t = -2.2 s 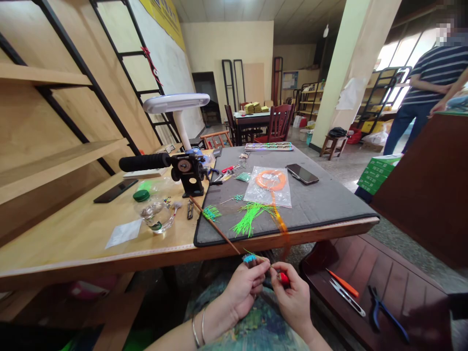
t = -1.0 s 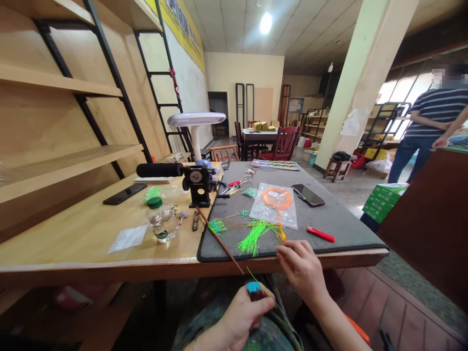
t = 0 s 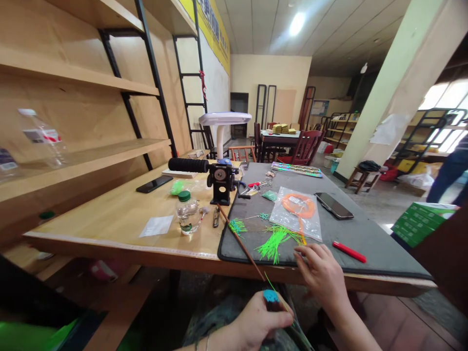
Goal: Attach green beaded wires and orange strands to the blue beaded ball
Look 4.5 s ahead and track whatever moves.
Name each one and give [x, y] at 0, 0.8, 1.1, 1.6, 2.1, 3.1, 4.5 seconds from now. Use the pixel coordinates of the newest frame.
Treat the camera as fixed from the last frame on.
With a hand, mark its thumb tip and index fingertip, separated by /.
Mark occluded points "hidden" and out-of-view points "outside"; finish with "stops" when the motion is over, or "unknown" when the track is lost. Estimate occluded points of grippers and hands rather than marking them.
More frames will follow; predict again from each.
blue beaded ball with green wire: [271, 296] [271, 298] [272, 299] [268, 295] [265, 291] [277, 323] [275, 295]
thin orange strand: hidden [295, 270] [297, 268] [299, 276] [292, 303] [296, 325] [302, 299]
left hand: [298, 320]/[290, 319] [298, 319]/[290, 319] [299, 321]/[291, 321] [294, 314]/[288, 313] [290, 309]/[284, 311] outside [301, 315]/[297, 316]
right hand: [296, 253]/[294, 252] [300, 271]/[303, 272] [301, 267]/[300, 272] [299, 272]/[300, 282] [295, 290]/[294, 303] [290, 324]/[290, 345] [307, 304]/[302, 301]

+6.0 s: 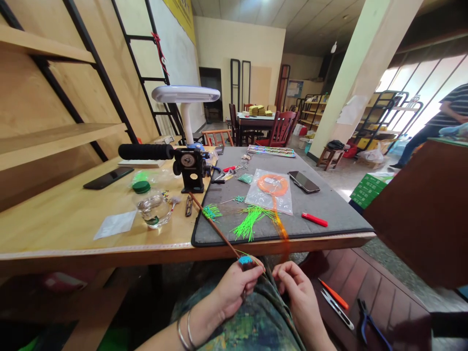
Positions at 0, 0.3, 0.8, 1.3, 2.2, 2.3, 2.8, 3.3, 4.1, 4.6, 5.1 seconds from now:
thin orange strand: [274, 272] [267, 280] [268, 272] stops
right hand: [278, 269]/[278, 278] [267, 284]/[269, 293] [268, 289]/[269, 292] stops

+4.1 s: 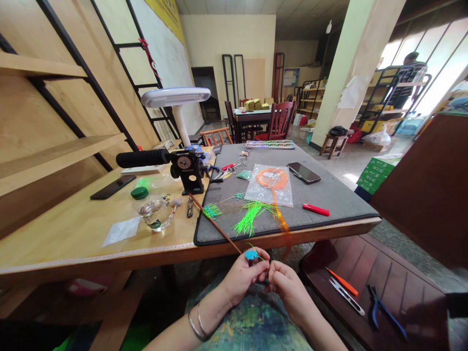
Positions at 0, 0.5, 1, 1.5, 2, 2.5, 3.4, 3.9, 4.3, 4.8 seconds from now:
right hand: [270, 280]/[271, 283] [270, 280]/[272, 282] [270, 281]/[272, 283] [270, 280]/[272, 283] [267, 275]/[269, 278] [269, 268]/[264, 267] [271, 267]/[272, 276] [271, 266]/[270, 269] [272, 264]/[270, 268] [273, 263]/[271, 263]

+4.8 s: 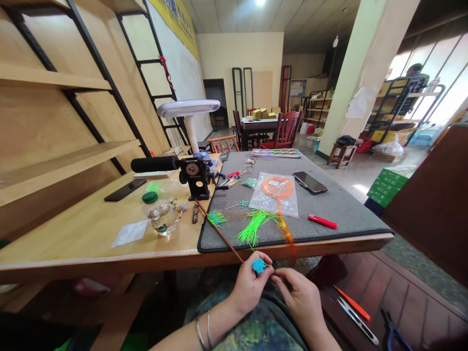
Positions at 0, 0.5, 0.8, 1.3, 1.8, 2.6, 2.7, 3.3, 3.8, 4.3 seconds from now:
blue beaded ball with green wire: [258, 266] [258, 266] [258, 265] [259, 266] [259, 265] [262, 263] [262, 263] [273, 276] [270, 273] [264, 268]
left hand: [272, 268]/[270, 266] [272, 268]/[270, 266] [271, 267]/[270, 265] [273, 268]/[271, 265] [273, 265]/[271, 264] [275, 264]/[273, 262] [274, 265]/[273, 262] [272, 280]/[286, 270] [287, 274]/[283, 269] [281, 267]/[279, 273]
right hand: [276, 277]/[274, 276] [278, 277]/[276, 272] [279, 275]/[276, 279] [280, 275]/[276, 279] [284, 274]/[278, 272] [283, 270]/[278, 271] [285, 272]/[278, 266] [271, 254]/[272, 257] [289, 260]/[284, 258] [317, 243]/[315, 236]

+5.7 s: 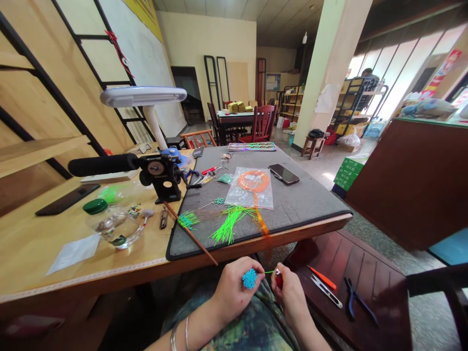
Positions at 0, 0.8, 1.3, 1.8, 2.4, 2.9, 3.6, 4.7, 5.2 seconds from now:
blue beaded ball with green wire: [249, 279] [250, 279] [251, 279] [249, 274] [245, 269] [238, 258] [244, 255] [252, 259] [247, 255]
red lighter: [279, 278] [277, 276] [279, 276] [286, 272] [299, 248] [295, 210] stops
left hand: [261, 274]/[263, 277] [261, 275]/[264, 278] [262, 275]/[264, 277] [262, 272]/[262, 274] [261, 269]/[259, 272] [260, 263]/[254, 265] [253, 269]/[256, 261] [259, 269]/[258, 267] [257, 260]/[254, 262]
right hand: [277, 261]/[277, 288] [276, 260]/[275, 287] [277, 259]/[276, 287] [274, 265]/[271, 266] [286, 241]/[288, 231] [281, 229]/[280, 226] [267, 254]/[265, 258] [256, 260]/[259, 266] [258, 265]/[260, 260]

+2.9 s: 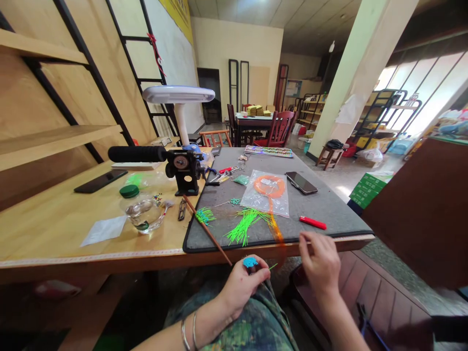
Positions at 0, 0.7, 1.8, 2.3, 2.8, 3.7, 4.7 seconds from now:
blue beaded ball with green wire: [250, 262] [256, 260] [264, 265] [260, 260] [261, 260] [258, 265] [253, 258]
left hand: [273, 271]/[266, 272] [265, 276]/[268, 268] [271, 277]/[270, 274] [271, 268]/[266, 269] [272, 268]/[266, 269] [275, 274]/[267, 278] [264, 259]/[266, 266]
right hand: [297, 240]/[295, 236] [281, 263]/[277, 267] [269, 267]/[271, 274] [271, 273]/[271, 268] [271, 277]/[272, 268] [272, 276]/[272, 267] [276, 286]/[274, 296]

